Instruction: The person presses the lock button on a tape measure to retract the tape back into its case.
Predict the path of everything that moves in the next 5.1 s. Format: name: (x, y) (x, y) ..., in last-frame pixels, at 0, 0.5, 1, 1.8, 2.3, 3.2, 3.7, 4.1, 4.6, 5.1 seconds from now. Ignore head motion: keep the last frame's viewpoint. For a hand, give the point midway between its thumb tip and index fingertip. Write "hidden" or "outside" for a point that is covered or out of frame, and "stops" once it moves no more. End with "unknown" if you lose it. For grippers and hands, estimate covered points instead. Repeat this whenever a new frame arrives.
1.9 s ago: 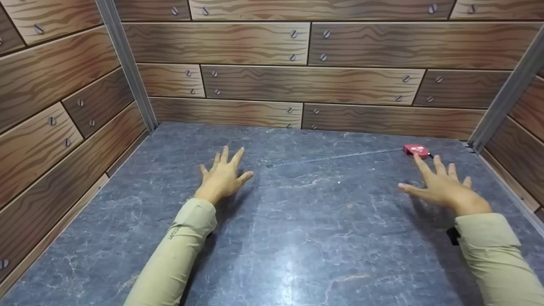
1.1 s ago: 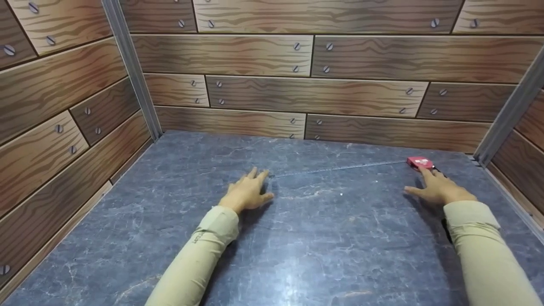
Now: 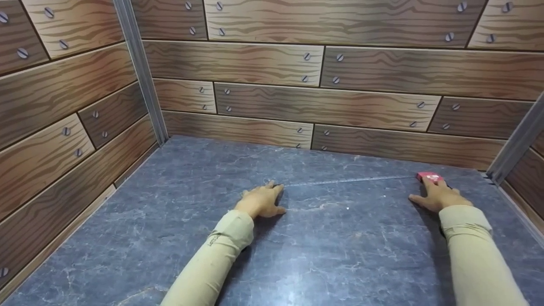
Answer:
red tape measure: (430, 177) (427, 178) (425, 191) (427, 219) (430, 233) (440, 244) (447, 244) (449, 245) (448, 241) (440, 238)
left hand: (292, 200) (292, 198) (281, 203) (254, 212) (246, 214) (225, 207) (223, 195) stops
right hand: (420, 191) (421, 190) (429, 204) (433, 226) (434, 240) (428, 251) (431, 250) (432, 252) (433, 247) (428, 239)

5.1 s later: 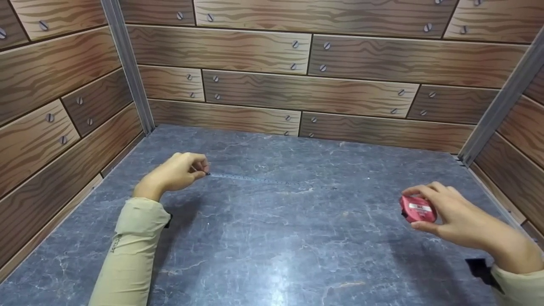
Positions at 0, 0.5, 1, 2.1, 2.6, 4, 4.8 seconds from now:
red tape measure: (418, 209) (414, 209) (410, 211) (405, 211) (402, 212) (399, 216) (396, 215)
left hand: (216, 178) (218, 180) (220, 181) (224, 182) (227, 183) (235, 187) (239, 188)
right hand: (408, 213) (404, 213) (401, 215) (395, 216) (393, 217) (391, 219) (389, 219)

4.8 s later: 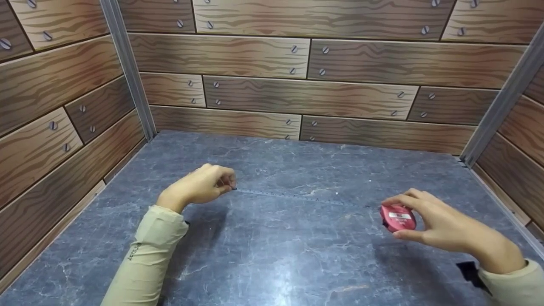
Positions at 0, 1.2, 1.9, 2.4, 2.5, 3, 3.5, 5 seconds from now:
red tape measure: (398, 218) (395, 219) (393, 218) (392, 213) (391, 213) (386, 212) (380, 210) (372, 210)
left hand: (240, 193) (247, 195) (244, 199) (247, 198) (248, 197) (253, 196) (255, 194) (265, 196)
right hand: (391, 222) (388, 223) (386, 223) (385, 219) (384, 218) (379, 217) (374, 215) (366, 216)

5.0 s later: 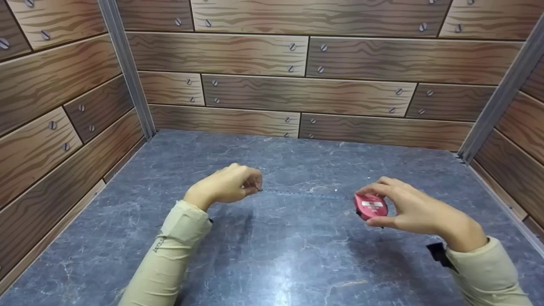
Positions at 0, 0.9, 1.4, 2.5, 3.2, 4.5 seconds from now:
red tape measure: (371, 207) (369, 207) (368, 208) (363, 212) (360, 214) (352, 218)
left hand: (264, 194) (272, 197) (274, 198) (282, 202) (286, 204) (291, 207)
right hand: (365, 212) (363, 213) (362, 214) (358, 219) (354, 220) (353, 227)

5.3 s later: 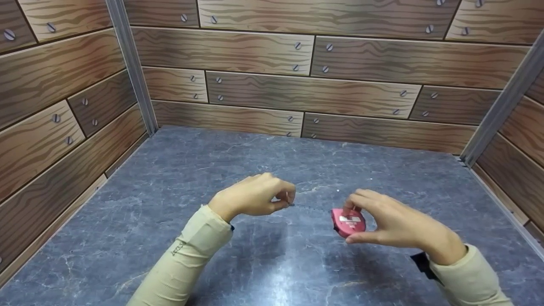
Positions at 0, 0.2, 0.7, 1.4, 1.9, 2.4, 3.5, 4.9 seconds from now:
red tape measure: (349, 222) (348, 222) (343, 225) (338, 229) (337, 230) (335, 231) (334, 231) (346, 219)
left hand: (296, 208) (296, 208) (298, 211) (303, 218) (306, 221) (309, 221) (314, 222) (315, 220)
right hand: (352, 231) (351, 232) (349, 235) (343, 239) (342, 241) (340, 242) (340, 241) (351, 230)

